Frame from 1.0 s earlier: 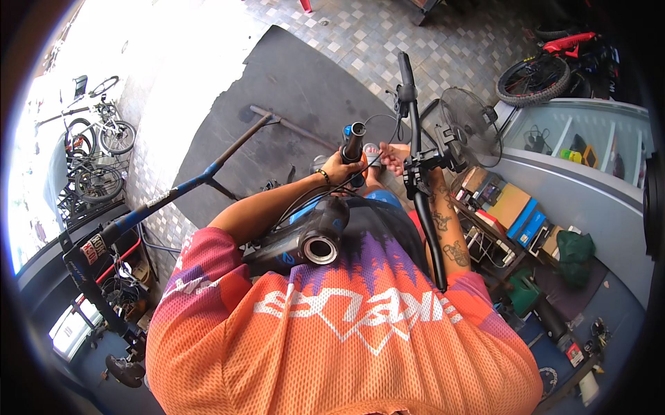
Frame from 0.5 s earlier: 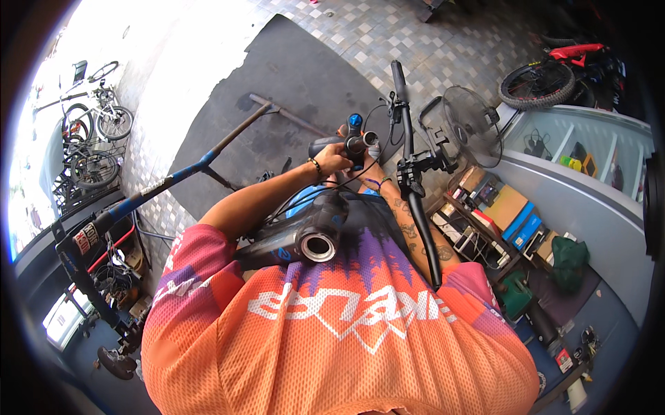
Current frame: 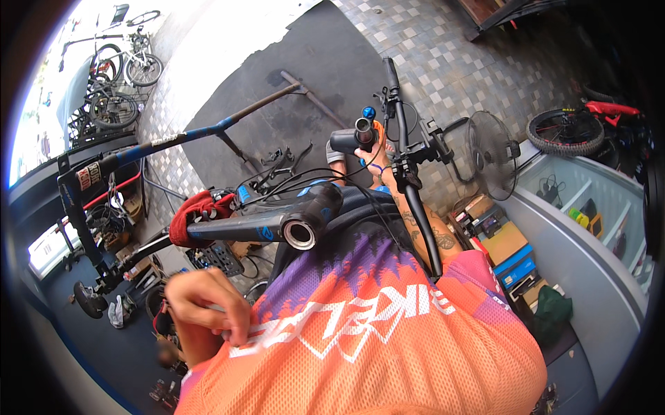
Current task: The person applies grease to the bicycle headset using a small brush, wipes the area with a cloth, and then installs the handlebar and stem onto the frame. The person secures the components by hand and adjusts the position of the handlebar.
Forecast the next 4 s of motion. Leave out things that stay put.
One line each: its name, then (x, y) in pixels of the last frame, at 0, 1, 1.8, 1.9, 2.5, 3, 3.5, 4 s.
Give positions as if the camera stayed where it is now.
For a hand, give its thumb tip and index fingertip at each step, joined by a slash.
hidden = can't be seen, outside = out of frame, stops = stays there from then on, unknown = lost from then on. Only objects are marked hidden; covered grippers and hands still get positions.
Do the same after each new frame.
orange and black suspension fork: (363, 136) (358, 162) (346, 174) (345, 174) (354, 155) (364, 148) (362, 154) (353, 153)
black handlebar with stem and phone mount: (405, 161) (405, 161) (353, 163) (339, 163) (316, 194) (347, 181) (323, 172) (239, 156)
left hand: (233, 310)/(243, 320) (362, 174)/(358, 164) (352, 175)/(353, 166) (350, 174)/(353, 165) (360, 161)/(365, 154) (364, 163)/(368, 157) (360, 170)/(365, 164) (364, 172)/(366, 160)
right hand: (357, 154)/(361, 146) (392, 165)/(374, 177) (436, 172)/(427, 182) (429, 172)/(424, 177) (417, 203)/(427, 192) (418, 210)/(431, 196) (407, 211)/(421, 196) (392, 174)/(398, 158)

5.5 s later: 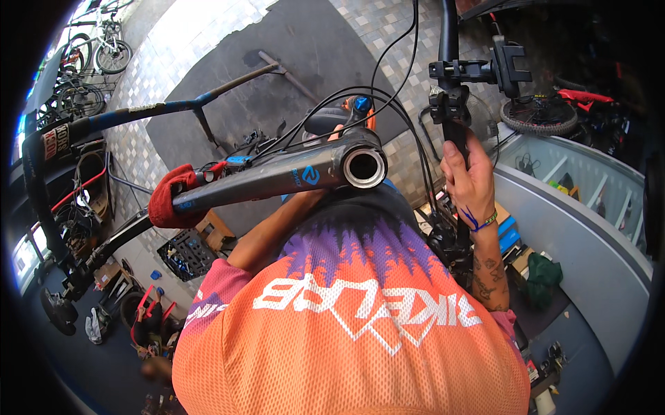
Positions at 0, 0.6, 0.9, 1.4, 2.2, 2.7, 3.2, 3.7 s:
orange and black suspension fork: (351, 117) (355, 114) (356, 119) (361, 130) (362, 133) (359, 134) (362, 134) (390, 127)
black handlebar with stem and phone mount: (450, 106) (432, 109) (432, 113) (418, 91) (424, 116) (393, 114) (381, 113) (419, 118)
left hand: (341, 136)/(351, 128) (340, 131)/(357, 127) (364, 155)/(362, 145) (360, 161)/(356, 153) (348, 182)/(353, 131) (313, 148)/(350, 125) (348, 162)/(367, 123) (370, 114)/(394, 106)
right hand: (446, 145)/(441, 135) (432, 151)/(440, 127) (430, 149)/(440, 120) (422, 143)/(430, 105) (430, 146)/(424, 131) (402, 151)/(406, 129) (386, 160)/(398, 136) (422, 221)/(429, 215)

